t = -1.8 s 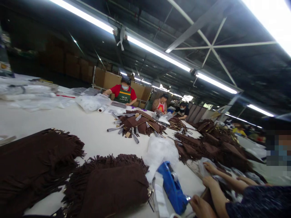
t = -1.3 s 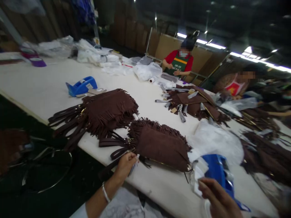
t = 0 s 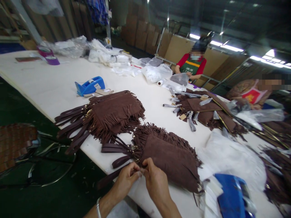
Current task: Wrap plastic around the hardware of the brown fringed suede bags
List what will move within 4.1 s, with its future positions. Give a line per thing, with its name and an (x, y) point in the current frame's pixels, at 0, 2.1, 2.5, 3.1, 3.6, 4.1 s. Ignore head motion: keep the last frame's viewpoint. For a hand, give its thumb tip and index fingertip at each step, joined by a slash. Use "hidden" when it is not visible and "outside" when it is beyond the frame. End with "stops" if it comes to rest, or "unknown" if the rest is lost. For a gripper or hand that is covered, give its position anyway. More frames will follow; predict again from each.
small clear plastic sleeve: (140, 173) (138, 189) stops
left hand: (140, 173)/(140, 173) (144, 173)/(146, 175) (145, 175)/(143, 174) (146, 171)/(144, 175) (147, 179)/(146, 179) (145, 175)/(145, 177)
right hand: (148, 170)/(144, 167) (146, 177)/(144, 176) (147, 177)/(150, 183) (147, 174)/(146, 177) (147, 178)/(147, 182) (168, 180)/(169, 169)

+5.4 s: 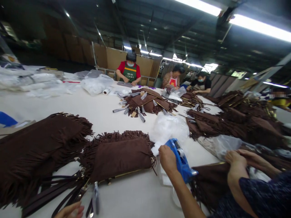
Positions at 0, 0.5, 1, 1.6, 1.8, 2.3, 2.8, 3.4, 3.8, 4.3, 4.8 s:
long clear plastic sleeve: hidden (157, 147) (159, 148) (134, 188) (116, 203) outside outside outside outside outside outside
right hand: (160, 154)/(157, 154) (160, 148)/(162, 152) (168, 145)/(167, 152) (144, 169)/(146, 177) (127, 185)/(132, 191) (106, 204)/(113, 208) outside outside outside outside outside

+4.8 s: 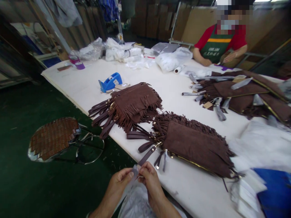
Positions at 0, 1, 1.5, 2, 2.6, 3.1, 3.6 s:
long clear plastic sleeve: (130, 182) (147, 173) (150, 172) (153, 168) (157, 170) (157, 170) (149, 183)
left hand: (134, 172)/(137, 170) (145, 171)/(144, 174) (152, 162)/(154, 166) (154, 159)/(156, 163) (164, 155)/(164, 159) (165, 155)/(162, 149) (164, 155)/(162, 151)
right hand: (140, 167)/(143, 170) (158, 157)/(158, 159) (161, 161)/(158, 164) (164, 156)/(161, 158) (165, 162)/(163, 161) (159, 161)/(158, 163) (158, 168)/(157, 176)

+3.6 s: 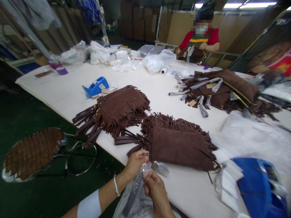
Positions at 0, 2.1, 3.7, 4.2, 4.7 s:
long clear plastic sleeve: (136, 189) (142, 175) hidden hidden (144, 167)
left hand: (149, 158)/(149, 154) (143, 164)/(142, 164) unknown
right hand: (144, 172)/(145, 180) (147, 167)/(147, 171) outside outside (191, 187)/(185, 181)

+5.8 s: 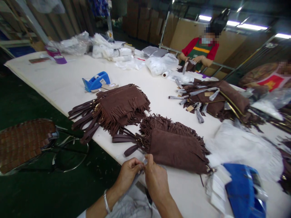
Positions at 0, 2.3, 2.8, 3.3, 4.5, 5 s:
brown fringed suede bag: (176, 150) (182, 150) (181, 150) (180, 150) (178, 152) (262, 162)
long clear plastic sleeve: (141, 167) (136, 184) (138, 184) (140, 185) hidden hidden
right hand: (150, 167)/(146, 160) (147, 165)/(143, 167) (148, 165)/(144, 168) (148, 164)/(144, 167) (173, 175)/(169, 172) unknown

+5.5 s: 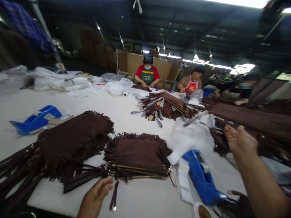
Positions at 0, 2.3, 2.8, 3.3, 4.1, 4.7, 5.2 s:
brown fringed suede bag: (139, 154) hidden hidden (138, 167) (141, 166) stops
small clear plastic sleeve: hidden hidden hidden (187, 184) (185, 187) (184, 208) outside
right hand: (226, 124)/(211, 124) (194, 202)/(197, 205) (205, 211)/(207, 203) (189, 186)/(191, 191) (189, 188)/(189, 191) (193, 212)/outside (150, 215)/outside

